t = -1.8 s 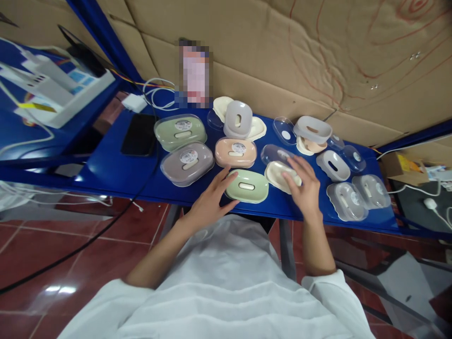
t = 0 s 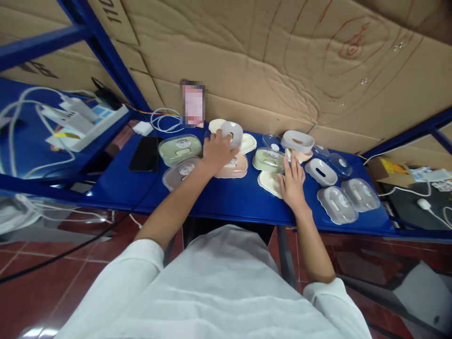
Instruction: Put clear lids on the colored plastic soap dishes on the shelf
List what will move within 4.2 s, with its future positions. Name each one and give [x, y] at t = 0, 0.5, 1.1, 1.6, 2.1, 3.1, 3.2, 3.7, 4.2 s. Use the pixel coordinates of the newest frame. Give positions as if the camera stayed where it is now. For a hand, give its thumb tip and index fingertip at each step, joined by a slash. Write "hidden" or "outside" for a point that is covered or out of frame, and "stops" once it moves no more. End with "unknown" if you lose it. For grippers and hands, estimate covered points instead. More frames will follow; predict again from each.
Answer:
gray soap dish: [232, 135] [240, 131] [257, 188] [250, 192] [245, 192] [243, 187] [243, 188] [279, 143] [265, 139]
cream soap dish tray: [270, 184] [267, 189] [256, 201] hidden hidden hidden hidden hidden hidden
cream soap dish tray: [248, 143] [248, 143] [248, 143] [248, 143] [248, 143] [248, 143] [248, 143] [248, 143] [238, 144]
clear lid with sticker: [272, 142] [272, 142] [272, 142] [272, 142] [264, 135] [243, 184] [242, 184] [280, 140] [266, 136]
left hand: [237, 149]/[230, 138] [241, 145]/[238, 137] [244, 204]/[249, 200] [239, 206]/[243, 202] [235, 206]/[237, 202] [235, 201]/[237, 182] [235, 202]/[237, 183] [234, 181]/[234, 165] [229, 193]/[233, 183]
right hand: [278, 175]/[282, 159] [272, 206]/[265, 197] [261, 207]/[261, 192] [273, 168]/[266, 161] [266, 140]/[268, 130] [251, 200]/[252, 183] [250, 202]/[250, 183] [276, 157]/[285, 138] [251, 147]/[244, 139]

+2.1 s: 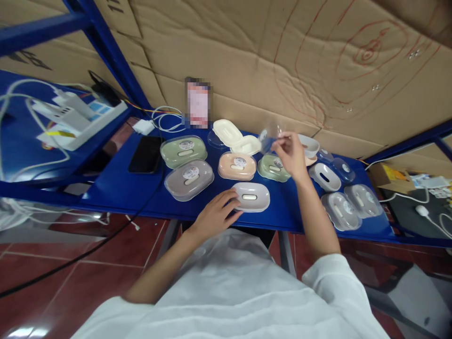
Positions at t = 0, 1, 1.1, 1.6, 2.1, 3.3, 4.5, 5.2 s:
gray soap dish: [250, 197] [248, 192] [248, 192] [286, 147] [271, 143] stops
gray soap dish: [309, 145] [309, 145] [309, 145] [309, 145] [309, 145] [288, 146] [253, 202] [250, 202]
cream soap dish tray: [247, 145] [247, 145] [247, 145] [247, 145] [243, 146] [251, 201] [250, 215] hidden
clear lid with sticker: [270, 137] [248, 188] [248, 188] [287, 144] [272, 140] stops
peach lidded soap dish: [237, 167] [237, 167] [237, 167] [237, 167] [238, 179] [235, 169] stops
left hand: [240, 211]/[242, 206] [240, 206]/[243, 186] [240, 206]/[243, 187] [239, 184]/[239, 168] [234, 197]/[238, 186] [242, 213]/[240, 210] [243, 216]/[251, 199] [243, 219]/[247, 204]
right hand: [272, 143]/[275, 132] [256, 204]/[257, 187] [255, 206]/[255, 188] [283, 161]/[293, 142] [256, 149]/[249, 140] [297, 145]/[297, 144] [255, 220]/[249, 204] [230, 147]/[232, 126]

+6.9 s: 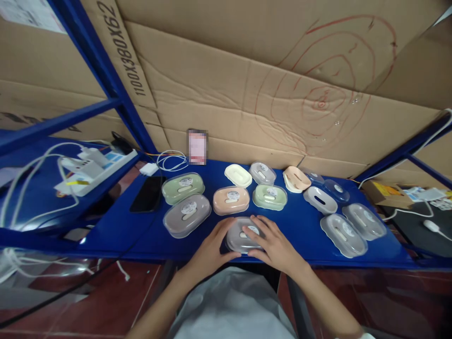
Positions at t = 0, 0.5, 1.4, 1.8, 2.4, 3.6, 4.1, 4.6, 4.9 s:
gray soap dish: [245, 235] [243, 236] [244, 235] [247, 234] [211, 170] [225, 174] stops
gray soap dish: [320, 201] [320, 201] [320, 201] [320, 201] [320, 201] [302, 195] [250, 222] [248, 223] [249, 226]
cream soap dish tray: [238, 175] [238, 175] [238, 175] [238, 175] [236, 167] [249, 231] [248, 237] hidden hidden
clear lid with sticker: [247, 233] [246, 233] [245, 232] [248, 231] [212, 166] [226, 171] stops
left hand: [237, 251]/[237, 221] [235, 251]/[241, 225] [237, 251]/[239, 223] [239, 250]/[245, 227] [211, 181]/[204, 160] [239, 246]/[243, 240] [238, 242]/[244, 224] [238, 241]/[242, 224] [238, 241]/[244, 227]
right hand: [248, 254]/[242, 229] [247, 257]/[242, 232] [248, 253]/[242, 231] [257, 242]/[252, 217] [240, 176]/[241, 175] [300, 202]/[300, 193] [244, 242]/[236, 230] [243, 244]/[232, 234] [309, 189]/[302, 175]

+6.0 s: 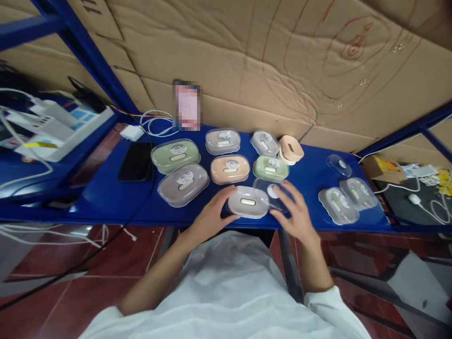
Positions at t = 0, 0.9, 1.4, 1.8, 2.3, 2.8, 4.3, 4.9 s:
gray soap dish: [248, 202] [247, 201] [219, 138] stops
peach soap dish: [291, 148] [291, 148] [291, 148] [291, 148] [298, 147] [266, 200] [249, 206] [250, 207]
clear lid with sticker: [271, 192] [247, 198] [218, 134] stops
clear lid with sticker: [339, 166] [339, 166] [339, 166] [339, 166] [339, 166] [339, 166] hidden [247, 201]
gray lidded soap dish: [338, 205] [338, 205] [338, 204] [327, 177] [330, 173] stops
left hand: [237, 215]/[236, 190] [237, 215]/[242, 194] [218, 152]/[209, 128] [223, 155]/[214, 126] [256, 218]/[265, 208] [248, 222]/[260, 208] [235, 217]/[241, 212] [236, 218]/[235, 192]
right hand: [273, 209]/[275, 188] [250, 221]/[252, 195] [323, 211]/[338, 200] [301, 173]/[308, 161] [292, 160]/[296, 153] [264, 222]/[261, 206] unknown

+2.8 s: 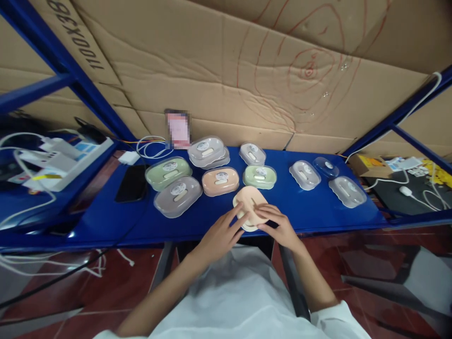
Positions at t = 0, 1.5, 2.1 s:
peach soap dish: [251, 205] [239, 213] [239, 214]
clear lid with sticker: [326, 167] hidden [240, 210]
left hand: [241, 230]/[251, 214] [228, 226]/[233, 221] [230, 227]/[226, 202]

